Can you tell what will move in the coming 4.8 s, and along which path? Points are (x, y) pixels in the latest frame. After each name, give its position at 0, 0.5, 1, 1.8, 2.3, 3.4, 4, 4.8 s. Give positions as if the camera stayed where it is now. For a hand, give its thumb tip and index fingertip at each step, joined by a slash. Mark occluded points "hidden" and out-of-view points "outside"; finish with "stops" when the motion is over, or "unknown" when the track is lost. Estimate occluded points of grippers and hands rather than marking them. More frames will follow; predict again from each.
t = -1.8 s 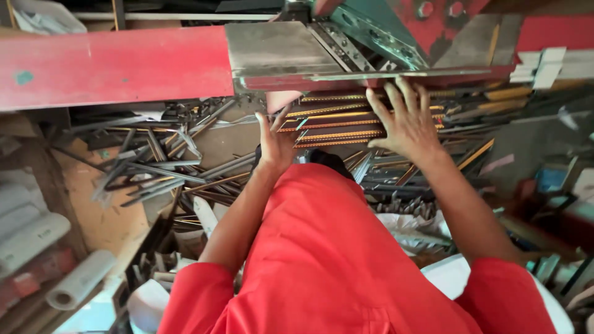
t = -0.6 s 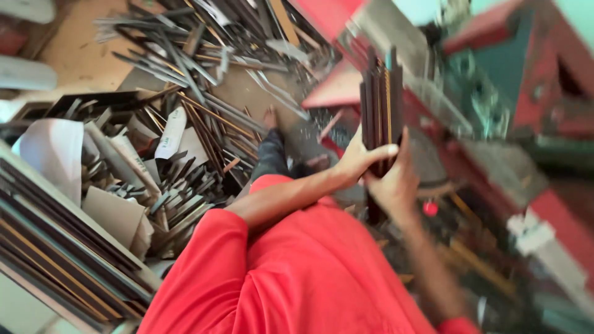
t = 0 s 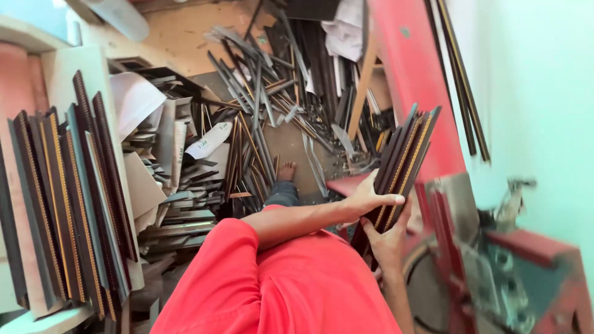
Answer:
bundle of short black and gold frame mouldings: (397, 181) (316, 79) outside outside outside outside outside hidden
long black and gold moulding strip: (461, 79) (461, 79) (461, 79) (461, 79) (461, 79) (461, 79) (461, 79) outside
left hand: (401, 199)/(397, 171) (343, 125)/(343, 107) (302, 42)/(297, 35) outside outside outside outside (430, 0)/outside
right hand: (363, 218)/(408, 193) (321, 154)/(354, 125) (277, 75)/(305, 49) outside outside outside (347, 162)/(349, 169) (350, 99)/(380, 117)

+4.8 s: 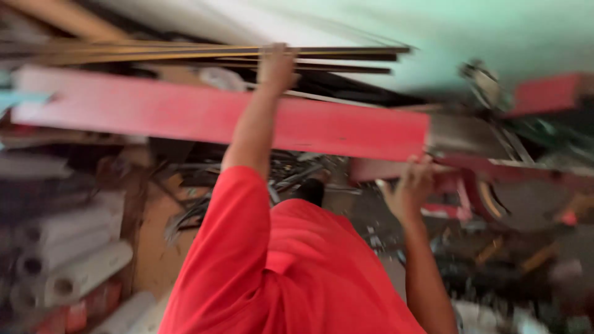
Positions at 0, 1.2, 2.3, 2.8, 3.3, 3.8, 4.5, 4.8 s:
long black and gold moulding strip: (223, 51) (263, 138) (338, 141) (347, 142) (348, 138) (338, 145) (355, 129) (364, 124)
cutter lever with red knob: (569, 218) (569, 218) (515, 189) (518, 193) (515, 194) (522, 204) (537, 201) (546, 198)
left hand: (298, 76)/(295, 46) (368, 146)/(366, 141) (449, 158)/(456, 149) (449, 157)/(460, 146) (452, 158)/(461, 147) (430, 162)/(439, 151) (433, 153)/(441, 139) (449, 153)/(456, 142)
right hand: (379, 181)/(414, 157) (490, 232)/(493, 223) (534, 178)/(524, 174) (531, 177)/(528, 173) (531, 181)/(525, 177) (531, 186)/(520, 185) (545, 178)/(533, 187) (553, 176)/(536, 185)

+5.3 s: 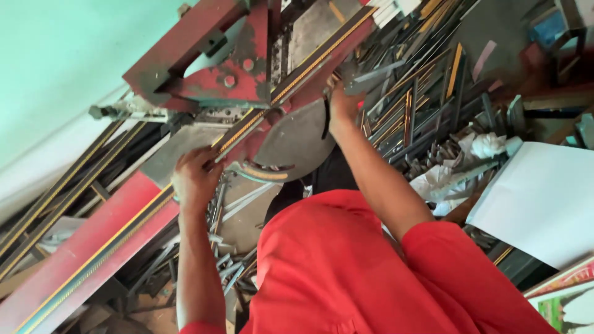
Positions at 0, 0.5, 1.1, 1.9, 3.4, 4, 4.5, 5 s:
long black and gold moulding strip: (190, 174) (181, 174) (183, 173) (136, 211) (165, 194) (181, 184) (179, 184) (182, 179)
short black and gold moulding piece: hidden hidden hidden (326, 55) (278, 149) (271, 153) (255, 161) (255, 161)
cutter lever with red knob: (357, 104) (357, 126) (357, 121) (351, 96) (348, 113) (348, 113) (355, 133) (351, 133)
left hand: (221, 160)/(214, 149) (227, 145)/(223, 133) (225, 152)/(222, 137) (224, 150)/(221, 139) (214, 165)/(204, 156) (218, 162)/(210, 152) (225, 159)/(217, 151) (222, 161)/(218, 152)
right hand: (340, 76)/(358, 84) (346, 113)/(354, 122) (341, 107)/(349, 120) (338, 81)/(340, 82) (291, 142)/(292, 125) (287, 138)/(296, 114) (341, 116)/(348, 129) (339, 120)/(346, 133)

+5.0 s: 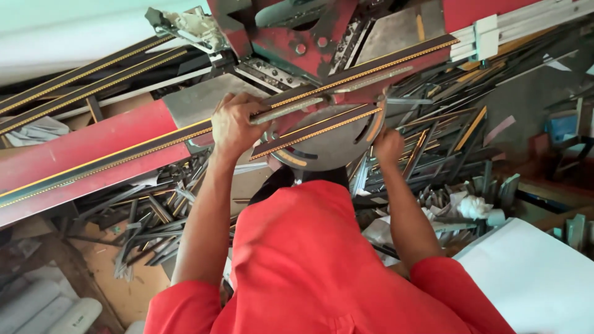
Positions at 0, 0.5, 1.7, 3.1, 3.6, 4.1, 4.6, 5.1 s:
long black and gold moulding strip: (223, 122) (223, 122) (155, 136) (229, 104) (220, 111) (215, 113) (217, 116) (220, 112)
short black and gold moulding piece: hidden hidden (430, 42) (312, 119) (306, 122) stops
cutter lever with red knob: (390, 141) (398, 132) (397, 110) (397, 110) (397, 110) (392, 131) (390, 128) (390, 125)
left hand: (267, 120)/(267, 109) (269, 118)/(269, 107) (275, 107)/(271, 96) (250, 115)/(243, 100) (272, 107)/(272, 95) (269, 107)/(269, 96) (266, 112)/(269, 98) (263, 114)/(267, 100)
right hand: (382, 124)/(382, 140) (389, 111)/(389, 126) (407, 51)/(411, 56) (330, 121)/(347, 99) (409, 100)/(415, 96) (379, 116)/(383, 125) (380, 111)/(382, 122) (380, 107)/(379, 118)

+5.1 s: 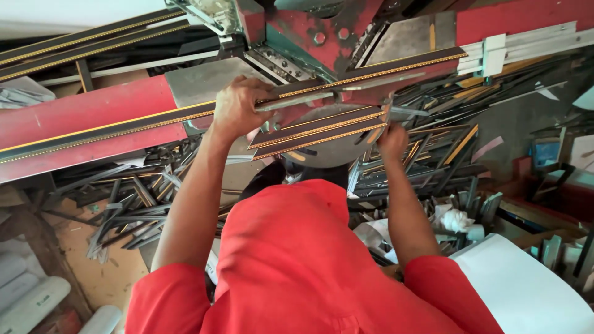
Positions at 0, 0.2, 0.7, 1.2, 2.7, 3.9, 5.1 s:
long black and gold moulding strip: (227, 105) (164, 123) (161, 120) (162, 121) (231, 101) (238, 104) (157, 126)
short black and gold moulding piece: hidden (403, 68) (403, 68) (394, 67) (316, 116) (312, 122) (312, 122)
cutter lever with red knob: (394, 137) (398, 132) (404, 120) (404, 120) (404, 120) (396, 137) (409, 112)
left hand: (271, 112)/(276, 98) (272, 112)/(277, 99) (271, 111)/(276, 99) (276, 107)/(275, 96) (260, 111)/(256, 93) (277, 110)/(270, 99) (276, 110)/(270, 102)
right hand: (385, 118)/(382, 128) (389, 112)/(385, 122) (395, 103)/(392, 108) (429, 43)/(434, 37) (338, 116)/(360, 92) (382, 124)/(385, 132) (406, 96)/(407, 95)

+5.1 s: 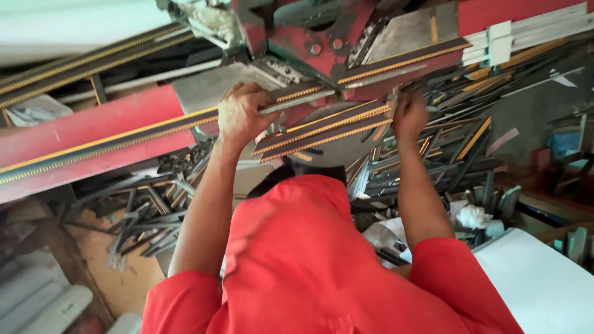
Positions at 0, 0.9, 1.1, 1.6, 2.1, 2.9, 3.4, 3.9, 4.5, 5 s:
long black and gold moulding strip: (162, 130) (149, 135) (149, 132) (168, 126) (226, 107) (234, 107) (230, 111) (163, 131) (149, 131) (148, 129)
short black and gold moulding piece: (404, 62) (364, 106) (312, 125) (310, 123) (322, 127) (317, 122) stops
cutter lever with red knob: (410, 109) (399, 122) (399, 122) (399, 122) (399, 122) (391, 143) (389, 147) (399, 133) (408, 111) (407, 114)
left hand: (278, 110)/(271, 103) (271, 113)/(263, 103) (269, 111)/(262, 98) (220, 123)/(214, 109) (234, 124)/(223, 103) (268, 113)/(274, 91) (267, 115)/(272, 92) (272, 114)/(275, 91) (273, 110)/(277, 96) (266, 109)/(261, 86)
right hand: (407, 93)/(408, 92) (420, 76)/(427, 76) (329, 113)/(337, 111) (324, 134)/(340, 105) (331, 141)/(352, 110) (384, 125)/(385, 136) (383, 129)/(384, 143) (391, 113)/(391, 123) (403, 92)/(402, 94) unknown

